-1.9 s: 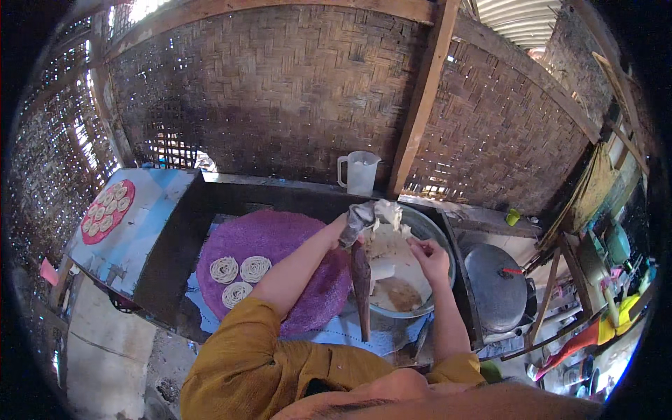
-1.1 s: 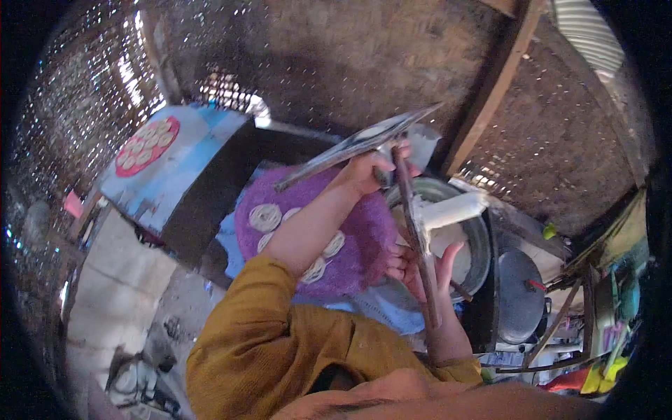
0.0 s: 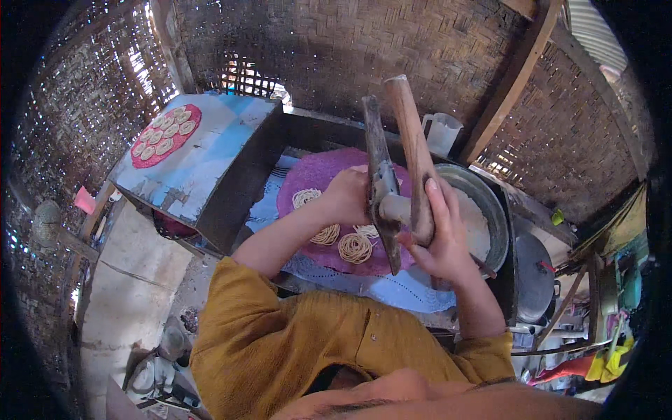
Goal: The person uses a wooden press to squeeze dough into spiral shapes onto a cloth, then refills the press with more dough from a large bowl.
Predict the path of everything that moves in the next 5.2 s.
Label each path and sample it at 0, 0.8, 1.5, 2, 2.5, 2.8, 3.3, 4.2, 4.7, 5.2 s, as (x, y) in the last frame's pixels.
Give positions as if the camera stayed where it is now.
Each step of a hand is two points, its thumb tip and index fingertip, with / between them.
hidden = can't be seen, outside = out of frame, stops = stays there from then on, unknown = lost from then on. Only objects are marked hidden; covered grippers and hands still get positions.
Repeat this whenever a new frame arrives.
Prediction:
dark wooden press handle with metal cylinder: (382, 193) (242, 226) (274, 233) (361, 191) (363, 205) (350, 208) (340, 202) (357, 209) (368, 204) (386, 200)
wooden press handle with white plunger: (419, 189) (199, 205) (234, 201) (389, 173) (387, 182) (369, 191) (363, 185) (384, 205) (393, 203) (410, 200)
round purple mesh mat: (346, 212) (353, 215) (367, 209) stops
left hand: (382, 214)/(388, 188) (217, 194)/(226, 187) (252, 183)/(263, 184) (360, 211)/(365, 178) (305, 120)/(332, 102) (280, 129)/(314, 112) (258, 117)/(298, 93) (293, 120)/(340, 108) (361, 219)/(365, 224) (343, 205)/(346, 171)
right hand: (401, 237)/(424, 182) (417, 206)/(416, 204) (404, 253)/(400, 246) (419, 243)/(387, 231) (440, 221)/(402, 229) (413, 227)/(394, 235) (414, 241)/(402, 236) (434, 275)/(420, 249) (425, 266)/(417, 242) (435, 263)/(425, 244)

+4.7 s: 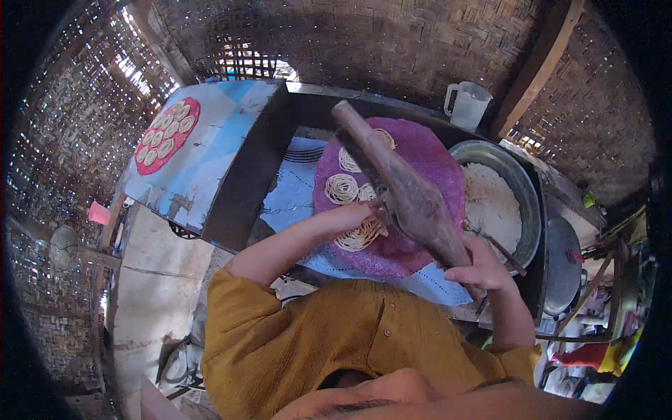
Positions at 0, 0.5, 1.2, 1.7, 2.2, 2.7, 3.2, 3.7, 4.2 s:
dark wooden press handle with metal cylinder: (385, 204) (406, 197) (405, 218) (405, 223) (403, 220) (410, 227) (434, 212) (432, 198) (419, 187)
wooden press handle with white plunger: (415, 202) (435, 196) (421, 210) (427, 215) (422, 205) (436, 228) (456, 208) (453, 198) (430, 175)
left hand: (380, 214)/(385, 217) (356, 205)/(358, 164) (331, 114)/(374, 104) (313, 100)/(361, 85) (289, 86)/(349, 65) (421, 190)/(433, 194) (412, 223)/(415, 224) (384, 142)/(401, 136) (348, 97)/(385, 88)
right hand: (449, 280)/(442, 245) (460, 276)/(451, 247) (453, 256)/(446, 258) (463, 278)/(461, 263) (457, 271)/(457, 242) (469, 295)/(470, 273) (477, 274)/(479, 258) (481, 250)/(472, 248) (461, 199)/(457, 223)

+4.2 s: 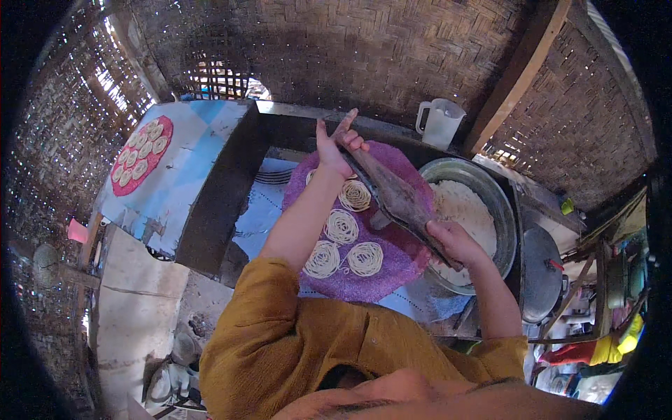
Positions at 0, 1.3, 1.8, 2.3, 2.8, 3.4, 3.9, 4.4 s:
dark wooden press handle with metal cylinder: (388, 212) (373, 215) (400, 234) (398, 226) (430, 227) (483, 229) (473, 265) (390, 183)
wooden press handle with white plunger: (399, 199) (387, 197) (416, 224) (412, 218) (437, 208) (517, 203) (515, 287) (524, 229)
left hand: (318, 120)/(356, 110) (276, 95)/(327, 91) (334, 116)/(369, 128) (400, 195)/(407, 210) (390, 218)/(393, 213) (473, 211)/(468, 198) (438, 265)/(445, 251) (416, 177)/(437, 163)
right hand: (430, 223)/(427, 246) (427, 239)/(427, 233) (445, 264)/(447, 258) (444, 260)/(446, 258) (456, 255)/(458, 253) (526, 206)/(526, 193) (527, 272)/(559, 235) (554, 276)/(556, 269)

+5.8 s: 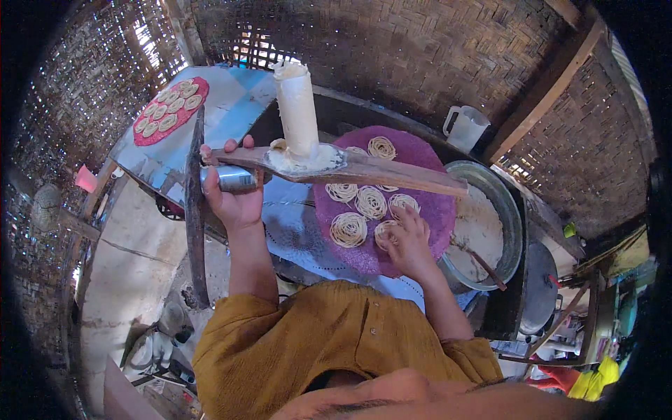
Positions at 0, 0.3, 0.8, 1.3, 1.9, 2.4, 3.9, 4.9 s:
dark wooden press handle with metal cylinder: (198, 191) (201, 188) (215, 169) (253, 144) (417, 171) (477, 227) (454, 199) (463, 203)
wooden press handle with white plunger: (310, 161) (313, 163) (324, 165) (357, 166) (446, 247) (446, 267) (444, 254) (439, 254)
long wooden spatula: (478, 259) (478, 259) (478, 272) (490, 264) (496, 264) (547, 234) (535, 218) (564, 219)
left hand: (208, 174)/(206, 148) (212, 172)/(211, 144) (226, 156)/(233, 127) (258, 135)/(279, 112) (440, 201)/(448, 174) (487, 239)/(492, 218) (466, 179)/(474, 196) (471, 201)/(472, 197)
right hand: (386, 241)/(389, 236) (396, 253)/(392, 247) (467, 256)/(473, 258) (485, 256)/(485, 257) (496, 265)/(500, 268) (556, 245)/(555, 236) (543, 232)/(550, 230) (557, 236)/(563, 233)

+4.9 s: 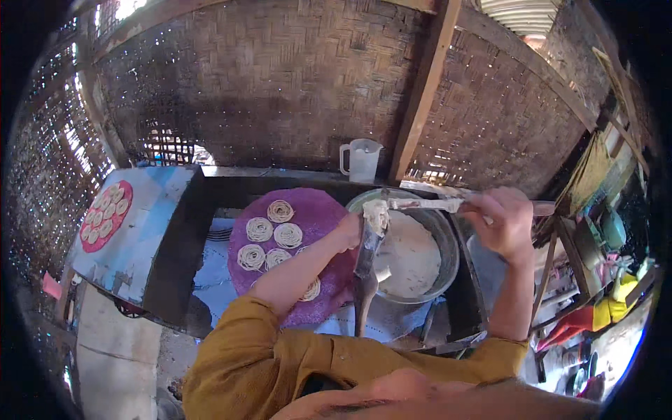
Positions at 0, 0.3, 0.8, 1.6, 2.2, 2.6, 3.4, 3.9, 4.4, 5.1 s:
dark wooden press handle with metal cylinder: (372, 231) (380, 238) (372, 221) (384, 223) (375, 213) (363, 214) (305, 239) (308, 238) (298, 236) (188, 273)
wooden press handle with white plunger: (366, 286) (366, 298) (373, 276) (379, 277) (374, 275) (370, 271) (394, 252) (344, 227) (322, 221) (151, 257)
long wooden spatula: (454, 205) (446, 214) (454, 211) (423, 239) (416, 251) (421, 240) hidden hidden (418, 276) (418, 276)
left hand: (378, 227)/(380, 222) (379, 235)/(378, 224) (377, 205)/(384, 204) (387, 219)/(389, 209) (381, 217)/(378, 204) (371, 217)/(378, 207) (318, 247)/(321, 208) (317, 257)/(320, 228) (309, 252)/(307, 226) (173, 249)/(174, 232)
right hand: (459, 223)/(463, 217) (444, 222)/(449, 217) (463, 225)/(466, 220) (423, 244)/(432, 240) (422, 252)/(428, 250) (427, 245)/(432, 244) (414, 267)/(378, 250) (346, 280)/(359, 225) (323, 271)/(332, 217) (356, 235)/(355, 235)

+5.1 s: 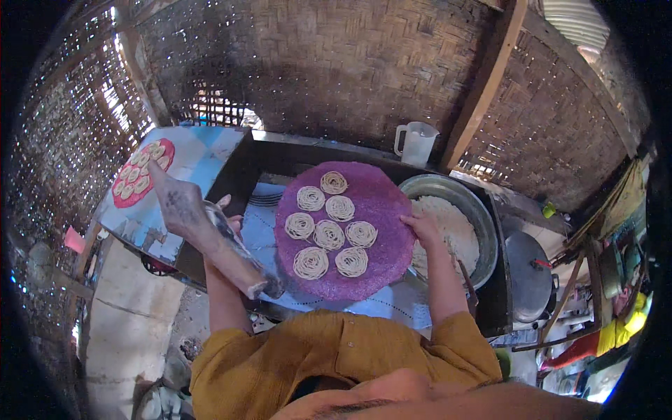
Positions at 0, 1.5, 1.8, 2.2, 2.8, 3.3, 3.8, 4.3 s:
dark wooden press handle with metal cylinder: (231, 236) (255, 244) (329, 222) (351, 255) (346, 254) (332, 250) (310, 239) (347, 255)
wooden press handle with white plunger: (192, 217) (233, 233) (365, 204) (392, 216) (369, 235) (361, 236) (342, 232) (384, 255)
left hand: (219, 210)/(219, 193) (258, 235)/(245, 211) (326, 249)/(328, 208) (302, 195)/(325, 115) (273, 167)/(294, 173) (250, 162)/(271, 173) (222, 155)/(239, 169) (316, 189)/(342, 201)
right hand: (401, 217)/(399, 217) (367, 254)/(363, 245) (391, 275)/(361, 259) (439, 264)/(390, 265) (415, 275)/(396, 269) (423, 296)/(401, 274) (401, 298)/(390, 266) (427, 319)/(415, 294)

